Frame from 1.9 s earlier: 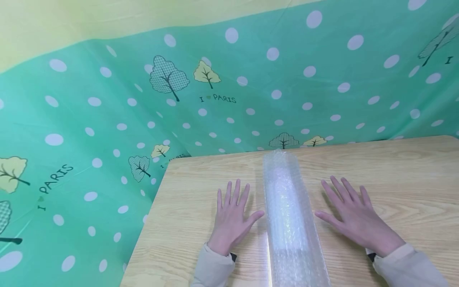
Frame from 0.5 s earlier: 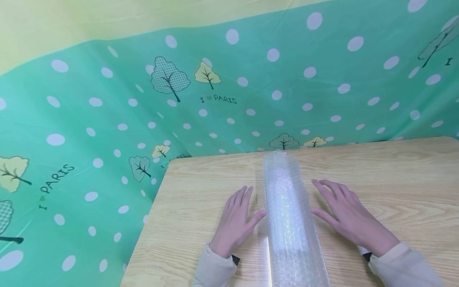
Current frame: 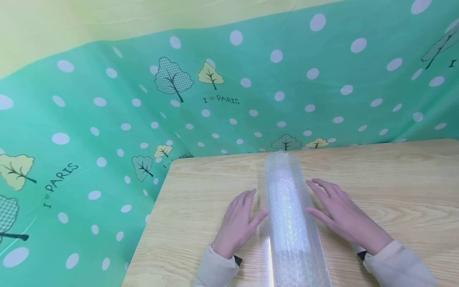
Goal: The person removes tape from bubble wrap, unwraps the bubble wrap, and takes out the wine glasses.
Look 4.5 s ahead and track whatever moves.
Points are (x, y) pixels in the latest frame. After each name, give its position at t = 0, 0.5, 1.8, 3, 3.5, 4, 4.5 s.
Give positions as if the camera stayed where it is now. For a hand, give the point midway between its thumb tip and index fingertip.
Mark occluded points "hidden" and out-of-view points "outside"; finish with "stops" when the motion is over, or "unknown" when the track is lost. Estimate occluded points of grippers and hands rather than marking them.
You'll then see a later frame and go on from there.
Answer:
left hand: (258, 201) (259, 202) (268, 205) stops
right hand: (306, 196) (301, 196) (297, 200) (300, 200) stops

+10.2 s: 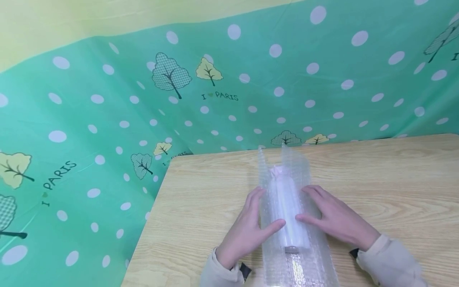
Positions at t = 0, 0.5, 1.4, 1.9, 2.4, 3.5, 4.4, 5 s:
left hand: (273, 205) (271, 205) (269, 206) (267, 207) (266, 206) (259, 202) stops
right hand: (298, 202) (301, 200) (304, 199) (306, 199) (307, 198) (313, 194) (319, 193) (320, 193)

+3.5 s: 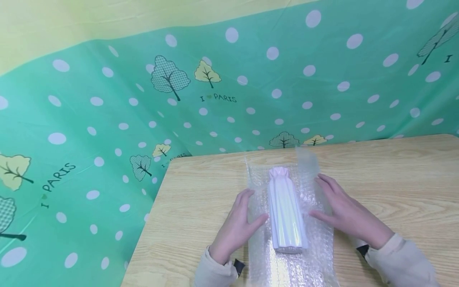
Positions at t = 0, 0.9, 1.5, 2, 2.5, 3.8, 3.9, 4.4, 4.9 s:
left hand: (258, 203) (256, 202) (254, 202) (253, 202) (251, 201) (243, 199) (242, 199) (239, 203) (235, 202)
right hand: (311, 194) (316, 193) (317, 194) (322, 193) (327, 191) (333, 193) (334, 193) (338, 194) (344, 194)

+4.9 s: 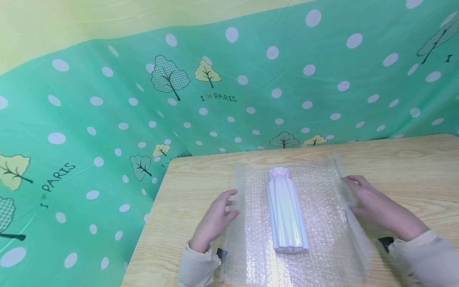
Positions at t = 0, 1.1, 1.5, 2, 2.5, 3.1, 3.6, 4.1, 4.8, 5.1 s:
left hand: (235, 202) (228, 201) (224, 201) (217, 197) (225, 196) (234, 196) (241, 196) (249, 196) (261, 193) (270, 198)
right hand: (345, 194) (361, 197) (366, 198) (366, 191) (353, 184) (341, 185) (325, 186) (312, 192) (301, 196) (298, 199)

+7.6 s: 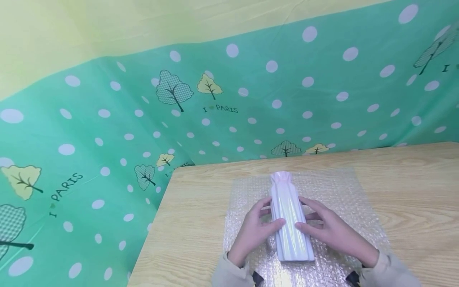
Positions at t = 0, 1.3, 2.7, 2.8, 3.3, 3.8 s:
white ribbed vase: (289, 216) (290, 211) (288, 204) stops
right hand: (296, 212) (298, 208) (297, 206) (297, 206) (300, 204) (303, 204)

